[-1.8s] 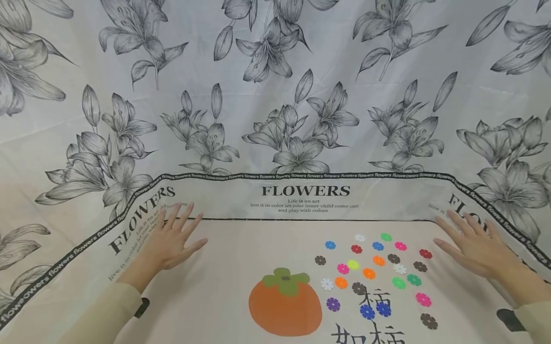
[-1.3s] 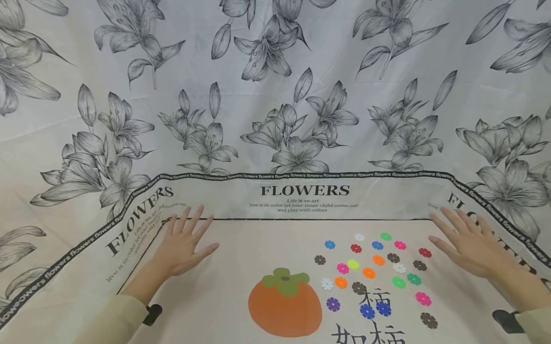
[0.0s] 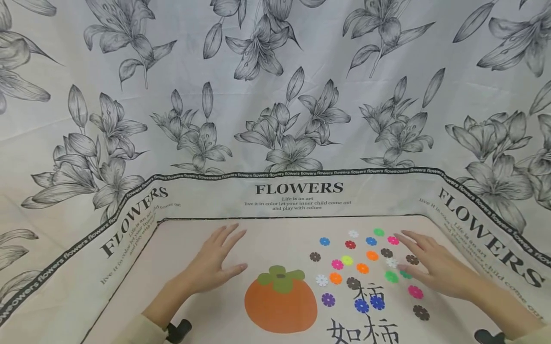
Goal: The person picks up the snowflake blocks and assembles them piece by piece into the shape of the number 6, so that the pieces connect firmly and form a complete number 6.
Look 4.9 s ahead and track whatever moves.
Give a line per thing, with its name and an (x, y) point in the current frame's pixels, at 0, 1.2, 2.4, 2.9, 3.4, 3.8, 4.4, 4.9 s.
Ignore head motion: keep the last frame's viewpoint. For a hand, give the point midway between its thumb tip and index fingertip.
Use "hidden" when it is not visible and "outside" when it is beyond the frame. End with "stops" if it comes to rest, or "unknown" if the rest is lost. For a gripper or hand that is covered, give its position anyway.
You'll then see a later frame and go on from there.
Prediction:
purple snowflake block: (328, 300) (328, 300) (328, 300) (330, 302) (325, 297) (314, 279) (298, 272) (297, 273)
dark blue snowflake block: (378, 303) (378, 303) (378, 303) (378, 302) (376, 294) (362, 279) (337, 271) (321, 273)
left hand: (255, 246) (303, 279) (335, 299) (340, 301) (334, 298) (322, 280) (307, 273) (307, 272)
right hand: (403, 248) (385, 289) (383, 298) (385, 298) (383, 295) (369, 282) (345, 275) (329, 278)

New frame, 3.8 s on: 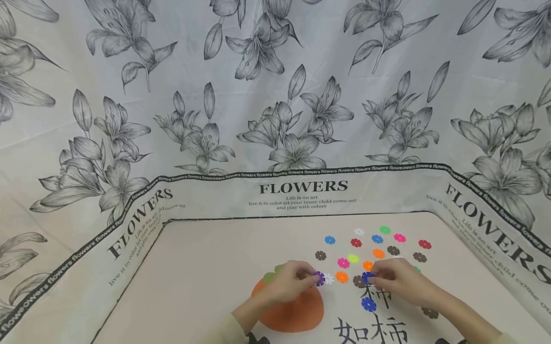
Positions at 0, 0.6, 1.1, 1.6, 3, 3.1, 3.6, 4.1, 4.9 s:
purple snowflake block: (319, 278) (303, 271) (301, 273) (302, 276) (304, 284) (304, 284) (297, 284) stops
dark blue snowflake block: (368, 278) (342, 270) (326, 272) (315, 275) (310, 276) (310, 276) (301, 274) stops
left hand: (327, 279) (312, 272) (312, 271) (313, 274) (313, 278) (313, 278) (307, 277) (306, 282) (303, 278)
right hand: (375, 281) (351, 274) (334, 277) (324, 278) (318, 276) (318, 274) (332, 272) (334, 279) (328, 270)

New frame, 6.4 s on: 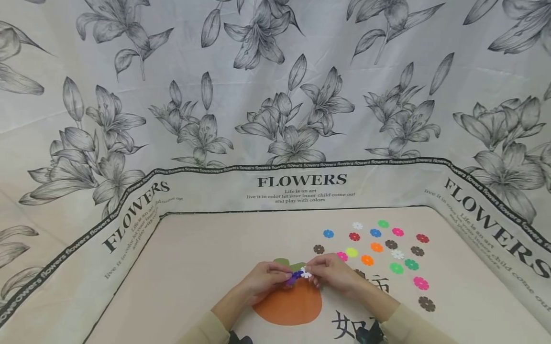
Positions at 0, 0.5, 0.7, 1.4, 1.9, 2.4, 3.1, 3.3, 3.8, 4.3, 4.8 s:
purple snowflake block: (291, 281) (293, 284) (293, 284) (294, 295) (294, 295) (294, 295) (295, 295) (295, 295) (295, 293) (297, 296) (295, 299)
dark blue snowflake block: (297, 274) (298, 276) (297, 276) (295, 285) (294, 285) (294, 285) (294, 283) (294, 283) (295, 283) (297, 285) (297, 287)
white snowflake block: (306, 271) (305, 271) (302, 269) (296, 274) (295, 274) (294, 273) (294, 273) (294, 273) (294, 272) (298, 274) (297, 277)
pink snowflake block: (342, 256) (342, 256) (342, 256) (342, 256) (342, 256) (342, 256) (342, 257) (342, 258) (322, 259) (308, 267) (307, 272)
right hand: (312, 268) (310, 265) (311, 265) (306, 270) (311, 267) (342, 253) (350, 257) (350, 257) (331, 261) (318, 269) (318, 273)

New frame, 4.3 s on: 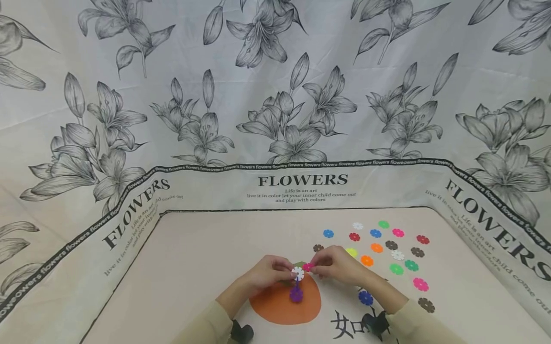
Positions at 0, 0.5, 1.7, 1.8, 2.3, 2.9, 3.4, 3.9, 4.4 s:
pink snowflake block: (308, 267) (307, 271) (302, 275) (301, 277) (298, 272) hidden hidden hidden (301, 271)
orange snowflake block: (339, 271) (339, 271) (339, 271) (339, 271) (339, 271) (339, 271) (339, 270) (338, 271) (315, 260)
right hand: (318, 269) (318, 273) (311, 277) (311, 278) (317, 263) (346, 264) (347, 270) (344, 267) (324, 255)

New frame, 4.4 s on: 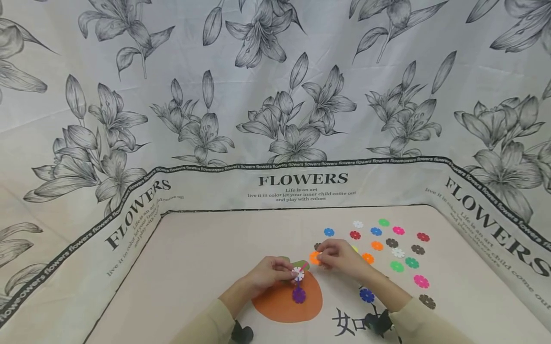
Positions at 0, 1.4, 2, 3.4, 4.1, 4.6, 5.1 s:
purple snowflake block: (299, 295) (301, 300) (311, 307) stops
dark blue snowflake block: (298, 285) (299, 288) (305, 297) stops
white snowflake block: (298, 273) (297, 277) (298, 287) stops
pink snowflake block: (302, 269) (302, 269) (299, 277) stops
orange snowflake block: (316, 258) (306, 261) (299, 266) stops
brown snowflake block: (357, 275) (357, 275) (357, 275) (357, 275) (352, 272) (327, 268) (310, 264)
right hand: (324, 254) (314, 257) (307, 264) (366, 275) (359, 271) (336, 268) (320, 266)

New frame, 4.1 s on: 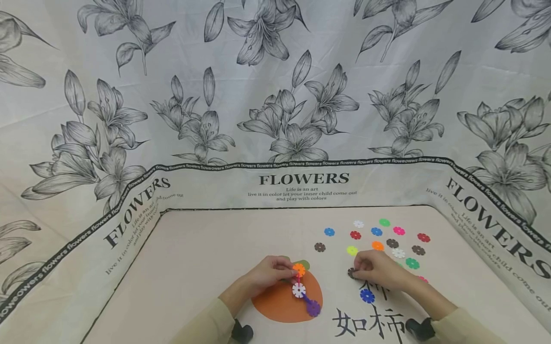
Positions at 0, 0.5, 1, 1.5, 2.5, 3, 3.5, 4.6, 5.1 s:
purple snowflake block: (313, 309) (313, 310) (313, 309) (309, 311) (304, 315) (309, 314) (314, 309) stops
brown snowflake block: (353, 272) (328, 269) (310, 265) (308, 266) (304, 268) stops
dark blue snowflake block: (368, 296) (368, 296) (368, 296) (368, 296) (368, 296) (368, 296) (368, 296) (353, 280) (321, 258)
right hand: (360, 272) (337, 268) (320, 267) (316, 269) (313, 268) (342, 257) (370, 287) (360, 280) (328, 254)

